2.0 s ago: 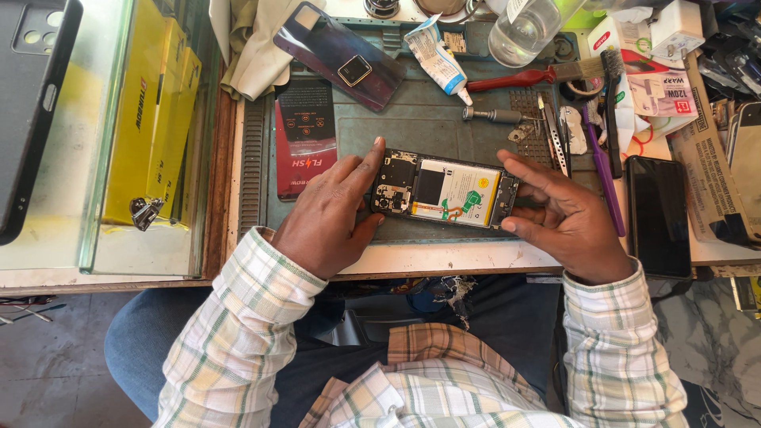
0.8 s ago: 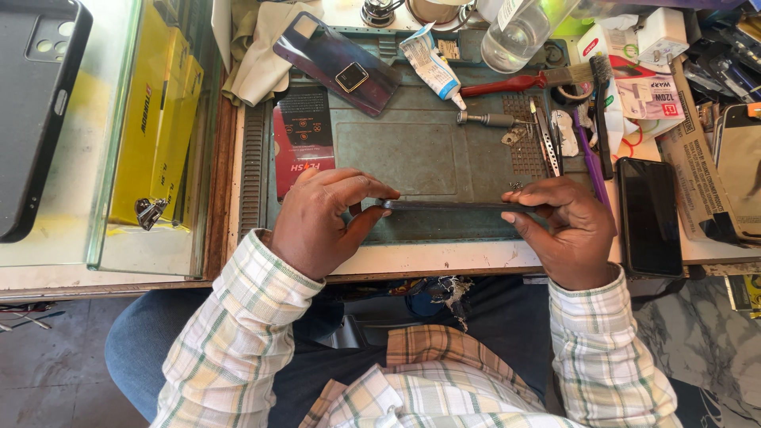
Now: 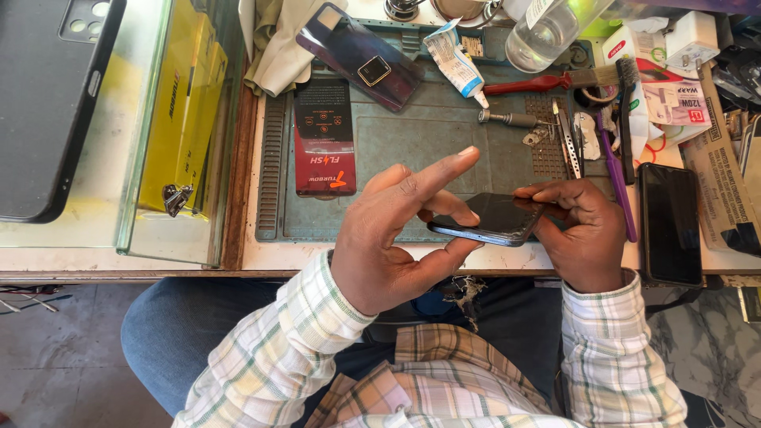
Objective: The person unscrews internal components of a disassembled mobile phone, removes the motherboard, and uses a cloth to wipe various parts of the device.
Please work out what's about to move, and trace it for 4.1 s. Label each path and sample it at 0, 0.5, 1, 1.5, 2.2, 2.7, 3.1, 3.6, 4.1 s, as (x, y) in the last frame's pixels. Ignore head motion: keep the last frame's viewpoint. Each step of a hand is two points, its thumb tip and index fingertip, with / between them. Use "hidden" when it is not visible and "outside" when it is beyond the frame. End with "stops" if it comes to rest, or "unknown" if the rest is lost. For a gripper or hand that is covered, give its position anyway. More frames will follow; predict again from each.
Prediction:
black phone without back cover: (490, 219) (489, 236) (476, 205) (486, 239) (458, 206) (465, 215) (465, 215) (465, 215) (458, 205)
braided cord with ejector pin: hidden hidden hidden hidden (513, 314) (556, 357) (514, 359) (506, 304) (579, 294)
left hand: (473, 250)/(470, 146) (482, 278)/(489, 245) (470, 239)/(477, 204) (464, 256)/(491, 233) (459, 271)/(465, 242) (534, 415)/(547, 353) (447, 414)/(461, 423) (533, 347)/(554, 335) (436, 283)/(492, 198)
right hand: (524, 211)/(539, 197) (513, 215)/(514, 202) (607, 278)/(599, 282) (536, 293)/(542, 282) (476, 335)/(469, 335) (677, 358)/(636, 373) (707, 300)/(657, 295) (449, 355)/(441, 338) (553, 307)/(547, 291)

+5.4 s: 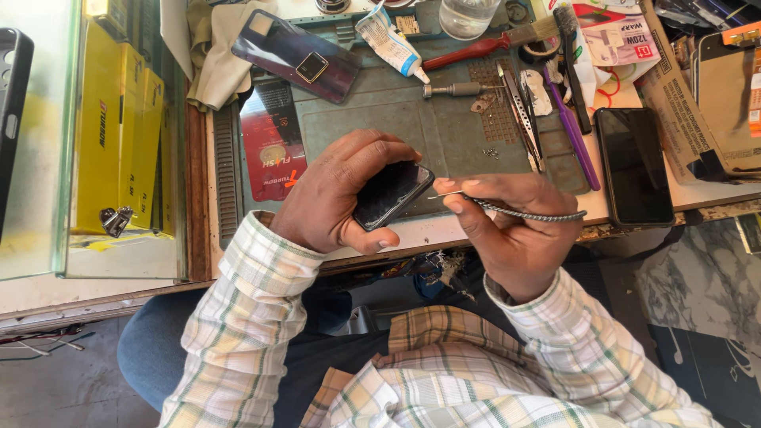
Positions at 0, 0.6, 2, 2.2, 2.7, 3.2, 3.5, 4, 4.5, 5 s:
black phone without back cover: (390, 193) (382, 192) (392, 194) (391, 192) (391, 198) (370, 181) (363, 175) (356, 173) (352, 172) (348, 172)
braided cord with ejector pin: (514, 213) (501, 225) (502, 253) (517, 260) (476, 270) hidden hidden hidden hidden hidden
small SIM card tray: hidden hidden hidden hidden hidden (434, 236) (436, 212) (436, 189) (428, 181) (425, 174)
left hand: (399, 252)/(406, 155) (399, 250)/(406, 156) (413, 250)/(407, 156) (412, 250)/(406, 153) (418, 258)/(409, 155) (419, 257)/(427, 162) (420, 246)/(420, 155) (412, 242)/(408, 145) (411, 235)/(399, 144) (408, 234)/(397, 144)
right hand: (459, 200)/(479, 184) (440, 206)/(460, 195) (436, 218)/(457, 218) (458, 256)/(469, 246) (435, 307)/(453, 301) (453, 208)/(450, 203) (446, 190)/(444, 196) (449, 177)/(443, 183) (437, 172)/(434, 171) (439, 173)/(435, 165)

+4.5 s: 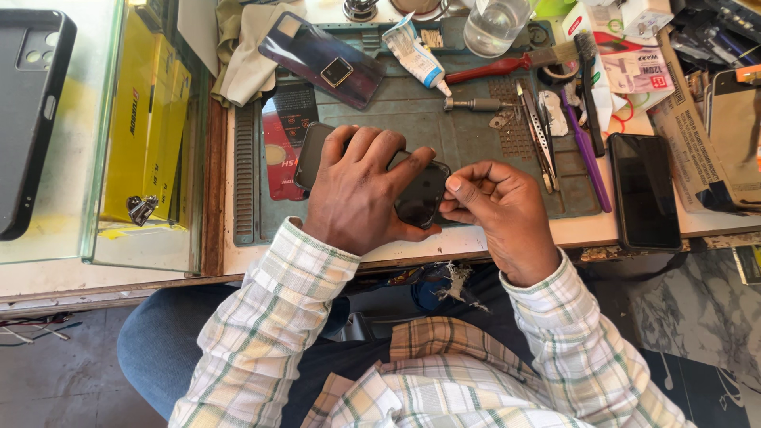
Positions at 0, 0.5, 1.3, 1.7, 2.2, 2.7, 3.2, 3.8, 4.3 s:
black phone without back cover: (378, 176) (373, 176) (371, 178) (370, 178) (375, 181) (383, 186) (373, 191) (370, 163) (368, 162)
small SIM card tray: (449, 190) (448, 183) (517, 146) (500, 136) (499, 137) (508, 138) stops
left hand: (428, 242)/(425, 152) (425, 240)/(422, 152) (430, 240)/(418, 154) (431, 244)/(418, 155) (433, 247)/(423, 156) (447, 252)/(431, 153) (392, 248)/(389, 132) (363, 151)/(355, 103) (367, 145)/(351, 112)
right hand: (458, 182)/(454, 180) (460, 183)/(455, 175) (523, 147)/(521, 142) (508, 133)/(511, 128) (504, 138)/(513, 128) (521, 125)/(524, 117) (398, 247)/(423, 155) (485, 189)/(484, 149) (555, 123)/(571, 119)

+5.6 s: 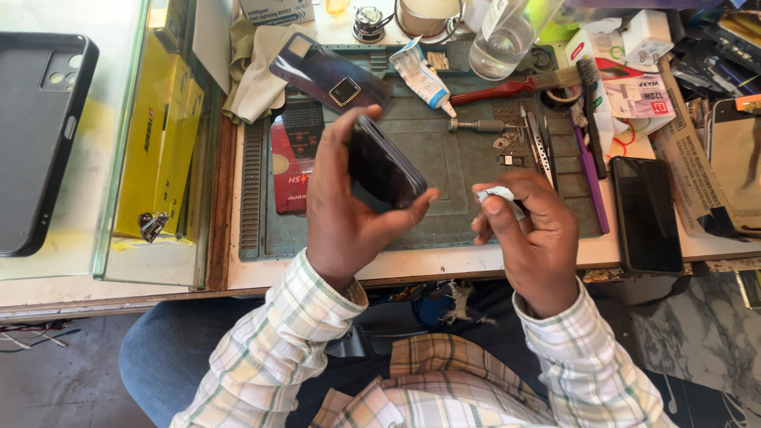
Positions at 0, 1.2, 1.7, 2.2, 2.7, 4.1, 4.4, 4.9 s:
black phone without back cover: (383, 164) (431, 203) (435, 202) (418, 201) (416, 199) (408, 205) (406, 208) (406, 211)
small white cloth scrap: (497, 194) (566, 189) (540, 192) (513, 182) (512, 180) (503, 180) (490, 187) (475, 194)
left hand: (435, 199)/(367, 109) (448, 247)/(462, 150) (455, 247)/(475, 150) (466, 248)/(455, 164) (469, 242)/(456, 169) (468, 242)/(458, 179) (465, 241)/(458, 185) (463, 257)/(451, 185)
right hand: (486, 202)/(476, 192) (552, 207)/(542, 190) (521, 205)/(534, 172) (492, 192)/(492, 181) (488, 194)/(490, 184) (496, 195)/(492, 175) (498, 206)/(485, 184) (482, 204)/(468, 189)

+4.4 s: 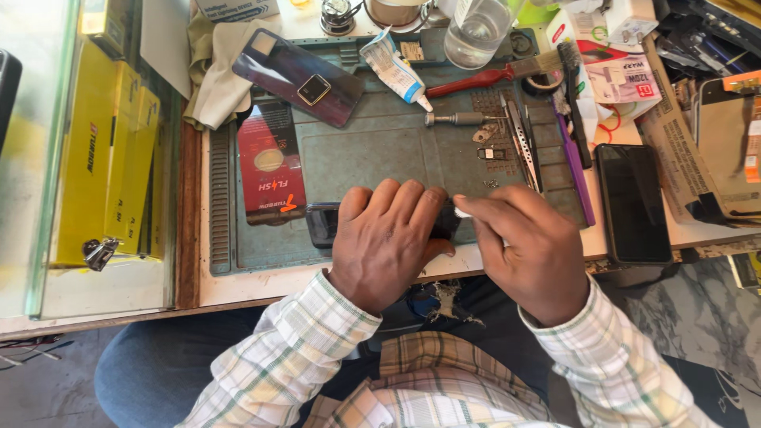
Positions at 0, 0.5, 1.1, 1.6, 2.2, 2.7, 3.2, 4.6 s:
black phone without back cover: (383, 222) (382, 228) (385, 230) (347, 230) (349, 231) (326, 228) (417, 191) (427, 194)
small white cloth scrap: (463, 212) (447, 215) (418, 217) (357, 222) (361, 224) (324, 224) (491, 197) (448, 210)
left hand: (448, 253)/(437, 196) (445, 272)/(428, 198) (384, 240)/(368, 209) (368, 235)/(364, 206) (358, 233)/(353, 218) (353, 232)/(351, 214) (430, 190)/(408, 163) (477, 203)/(463, 185)
right hand: (479, 217)/(465, 196) (462, 217)/(446, 203) (434, 222)/(416, 207) (374, 234)/(357, 218) (376, 227)/(360, 213) (342, 225)/(324, 212) (449, 175)/(461, 159) (479, 204)/(453, 184)

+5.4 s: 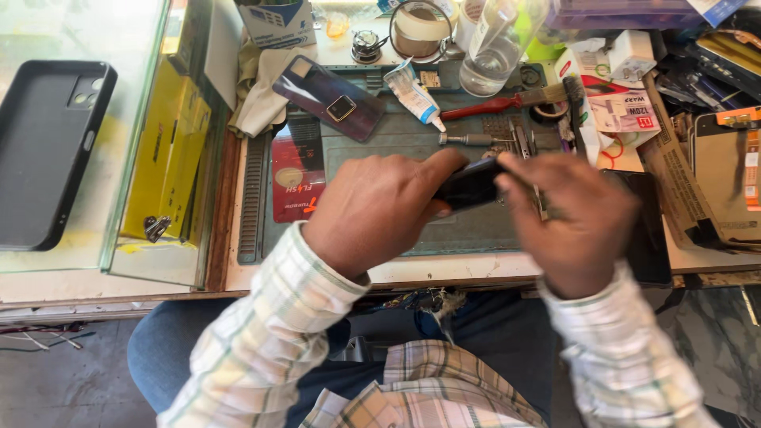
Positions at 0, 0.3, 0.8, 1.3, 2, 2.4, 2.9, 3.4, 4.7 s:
black phone without back cover: (461, 188) (445, 209) (445, 215) (407, 211) (377, 209) (382, 213) (373, 211) (373, 208) (387, 212)
small white cloth scrap: (494, 221) (503, 227) (467, 207) (475, 224) (416, 228) (402, 211) (387, 216) (378, 206) (423, 199)
left hand: (449, 210)/(448, 168) (435, 216)/(440, 194) (438, 219)/(439, 199) (403, 223)/(405, 201) (391, 217)/(399, 197) (393, 220)/(394, 202) (385, 221)/(392, 201) (388, 221)/(386, 203) (380, 221)/(374, 206)
right hand: (503, 176)/(507, 156) (478, 210)/(484, 193) (485, 216)/(468, 194) (472, 218)/(451, 197) (413, 221)/(390, 198) (409, 214)/(396, 201) (396, 221)/(383, 205) (384, 215)/(376, 202) (401, 207)/(394, 190)

